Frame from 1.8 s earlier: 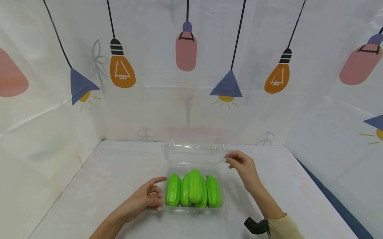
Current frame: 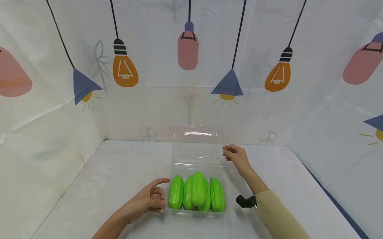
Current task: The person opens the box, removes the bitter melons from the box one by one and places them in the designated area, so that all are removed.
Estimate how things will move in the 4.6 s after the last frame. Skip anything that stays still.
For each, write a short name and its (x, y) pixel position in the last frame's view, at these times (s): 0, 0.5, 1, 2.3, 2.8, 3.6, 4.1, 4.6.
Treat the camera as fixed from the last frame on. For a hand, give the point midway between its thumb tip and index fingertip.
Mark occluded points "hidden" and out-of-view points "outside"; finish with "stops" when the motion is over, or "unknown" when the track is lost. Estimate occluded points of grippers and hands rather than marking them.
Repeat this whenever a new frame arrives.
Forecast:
clear plastic box lid: (198, 145) (198, 150) (197, 154) stops
right hand: (225, 152) (223, 153) (222, 155) (223, 157) (227, 157) (227, 156) (222, 161) (216, 168)

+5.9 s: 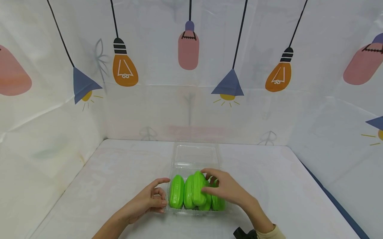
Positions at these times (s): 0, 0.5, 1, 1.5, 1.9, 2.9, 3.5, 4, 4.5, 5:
green bitter melon: (199, 189) (198, 188) (197, 188) (196, 188) (197, 188) (202, 179) (209, 171) (215, 165) (222, 161) (227, 158)
right hand: (201, 183) (197, 185) (193, 184) (192, 184) (193, 184) (203, 174) (211, 166) (218, 159) (226, 156) (231, 153)

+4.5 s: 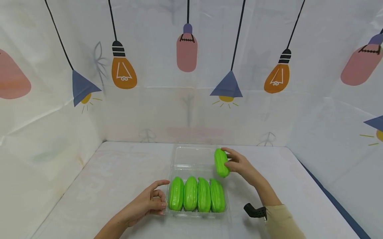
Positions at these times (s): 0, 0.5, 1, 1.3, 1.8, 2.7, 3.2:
green bitter melon: (221, 163) (227, 160) (229, 159) (228, 159) (227, 159) (226, 157) (225, 156)
right hand: (225, 157) (230, 154) (232, 154) (231, 153) (230, 154) stops

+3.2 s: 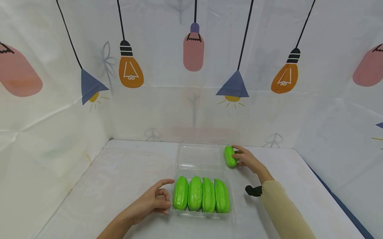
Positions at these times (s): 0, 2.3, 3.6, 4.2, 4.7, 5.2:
right hand: (234, 152) (234, 154) (220, 174) (216, 184) (216, 187) (216, 187)

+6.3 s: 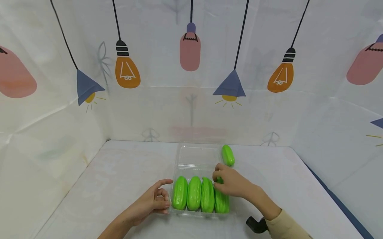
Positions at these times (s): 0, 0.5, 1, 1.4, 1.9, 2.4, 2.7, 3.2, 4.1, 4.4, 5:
green bitter melon: (222, 198) (222, 197) (221, 196) (221, 195) (221, 195) (220, 193) (220, 192) (219, 188) (223, 180) (226, 174) (231, 170)
right hand: (215, 186) (217, 184) (218, 185) (219, 186) (217, 185) (216, 184) (215, 183) (217, 177) (224, 168) (228, 163) (233, 158)

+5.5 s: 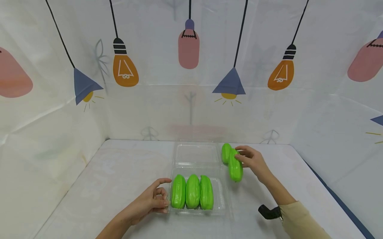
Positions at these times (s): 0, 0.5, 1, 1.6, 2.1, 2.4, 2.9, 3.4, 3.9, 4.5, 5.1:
green bitter melon: (235, 165) (240, 163) (240, 160) (242, 157) stops
right hand: (237, 153) (241, 151) (242, 148) (243, 145) (242, 145) (241, 145) (240, 147) (241, 147) (242, 146) (242, 144) (235, 146)

